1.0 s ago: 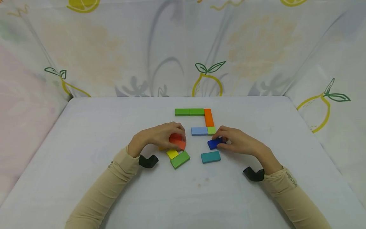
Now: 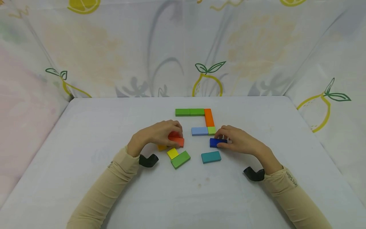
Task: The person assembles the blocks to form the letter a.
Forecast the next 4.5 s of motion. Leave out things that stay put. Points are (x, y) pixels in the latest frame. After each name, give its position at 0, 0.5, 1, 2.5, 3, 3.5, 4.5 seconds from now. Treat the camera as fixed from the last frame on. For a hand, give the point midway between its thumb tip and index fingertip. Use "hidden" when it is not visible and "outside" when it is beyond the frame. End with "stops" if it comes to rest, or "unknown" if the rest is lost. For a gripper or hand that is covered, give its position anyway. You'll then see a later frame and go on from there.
coral orange-red block: (177, 142) (177, 141) (176, 140) (180, 136) (182, 134) (182, 134) (184, 132)
left hand: (177, 145) (177, 144) (177, 142) (181, 137) (182, 136) (182, 135) (185, 132)

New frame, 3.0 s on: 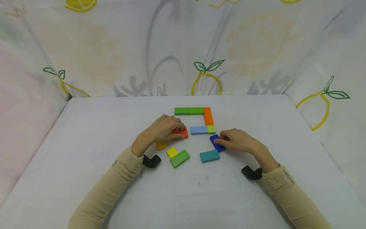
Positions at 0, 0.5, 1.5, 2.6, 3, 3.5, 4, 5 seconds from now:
red block: (172, 133) (172, 133) (172, 133) (172, 133) (172, 133) (172, 133) (172, 133) (162, 132)
left hand: (181, 135) (182, 135) (184, 131) (185, 131) (185, 131) (185, 131) (180, 127) (161, 123)

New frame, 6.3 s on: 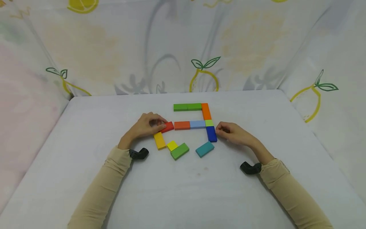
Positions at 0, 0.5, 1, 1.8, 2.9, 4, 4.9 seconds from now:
right hand: (214, 133) (214, 133) (214, 133) (214, 133) (215, 131) (167, 151) (171, 149)

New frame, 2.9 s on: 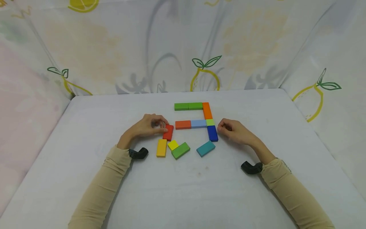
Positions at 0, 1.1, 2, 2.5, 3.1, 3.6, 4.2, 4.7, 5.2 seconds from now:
small yellow square block: (173, 145) (172, 146) (177, 141) (185, 138) (192, 138) (194, 137) stops
right hand: (216, 130) (168, 151) (172, 149) (179, 145) (188, 143) (181, 151) (180, 160) (177, 157) (176, 158)

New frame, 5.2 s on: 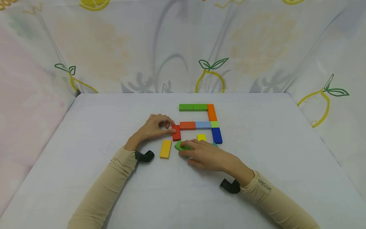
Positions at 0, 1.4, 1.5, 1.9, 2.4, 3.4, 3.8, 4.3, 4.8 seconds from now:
long golden yellow block: (165, 149) (165, 149) (165, 149) (165, 149) (165, 149) (168, 153) (169, 157) (181, 155) (202, 153)
teal block: (215, 144) (215, 144) (215, 144) (215, 144) (215, 144) (210, 151) (211, 152) (218, 154) (231, 153)
left hand: (170, 130) (170, 128) (170, 128) (170, 128) (168, 123) (161, 154) (162, 156) (173, 157) (195, 155)
right hand: (180, 159) (179, 158) (179, 159) (178, 159) (189, 148) (206, 156) (208, 156) (215, 157) (228, 155)

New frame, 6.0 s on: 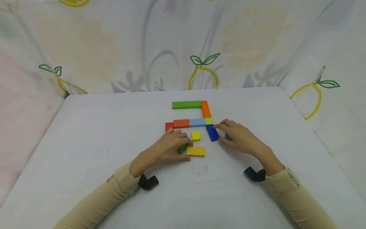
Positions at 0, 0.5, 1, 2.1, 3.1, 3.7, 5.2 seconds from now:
small yellow square block: (196, 136) (196, 136) (196, 136) (204, 138) (210, 145) stops
right hand: (214, 135) (209, 137) (208, 137) (201, 140) (206, 149) (208, 149) (208, 142)

